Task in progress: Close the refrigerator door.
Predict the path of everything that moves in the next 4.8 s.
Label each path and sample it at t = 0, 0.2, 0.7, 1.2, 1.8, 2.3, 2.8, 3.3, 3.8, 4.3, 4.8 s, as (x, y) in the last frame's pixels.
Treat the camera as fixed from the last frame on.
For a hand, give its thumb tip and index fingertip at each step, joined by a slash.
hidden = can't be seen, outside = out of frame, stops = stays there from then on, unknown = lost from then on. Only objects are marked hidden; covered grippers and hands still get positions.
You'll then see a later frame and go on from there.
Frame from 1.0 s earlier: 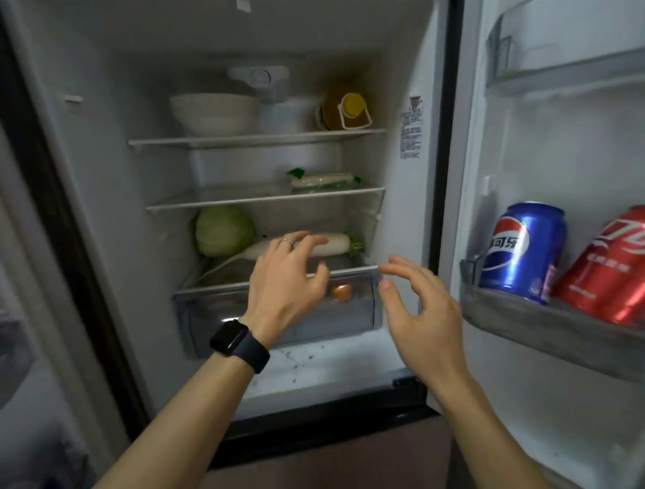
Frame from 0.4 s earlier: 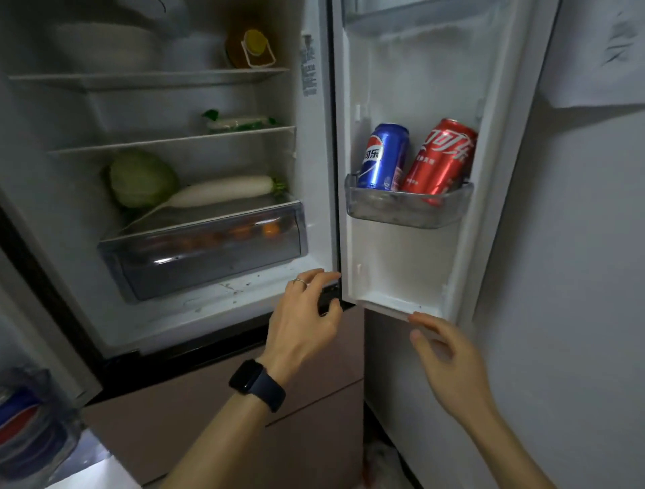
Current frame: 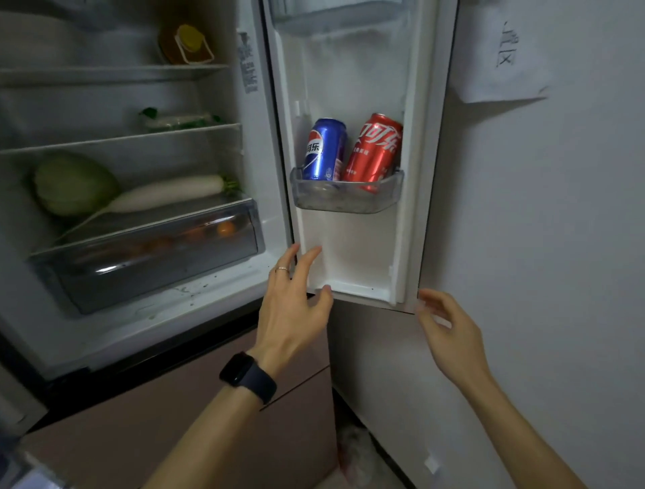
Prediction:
refrigerator door with blue-green sticker: (358, 136) (358, 136) (353, 107) (360, 119) (253, 123) (231, 111) (237, 125) (229, 127) stops
refrigerator door with large torn white paper: (14, 423) (14, 423) (14, 423) (14, 423) (14, 423) (14, 423) (14, 423) (14, 423) (14, 423) outside outside
left hand: (329, 285)/(321, 243) (355, 246)/(337, 199) (382, 214)/(354, 172) (342, 211)/(304, 185) (224, 239)/(178, 199) (179, 217)/(145, 188) (164, 213)/(139, 186) (144, 250)/(143, 231) outside outside outside
right hand: (418, 308)/(416, 292) (439, 262)/(437, 250) (436, 201)/(435, 198) (415, 230)/(417, 221) (265, 299)/(286, 251) (210, 278)/(214, 226) (216, 273)/(211, 229) (217, 279)/(207, 236) outside outside outside

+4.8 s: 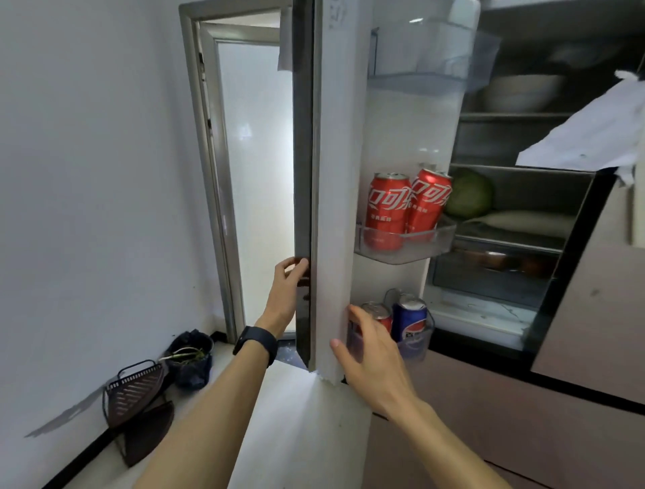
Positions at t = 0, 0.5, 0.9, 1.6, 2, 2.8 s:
refrigerator door with large torn white paper: (373, 171) (471, 213) (489, 170) (476, 162) (473, 164) (464, 169)
left hand: (304, 261)/(302, 261) (434, 331)/(429, 305) (557, 290)/(526, 229) (571, 272)/(569, 223) (572, 264)/(567, 221) (576, 262)/(565, 222)
right hand: (333, 336)/(350, 302) (488, 355)/(519, 327) (567, 308)/(571, 297) (569, 297)/(591, 282) (571, 319)/(597, 289) (551, 313)/(591, 280)

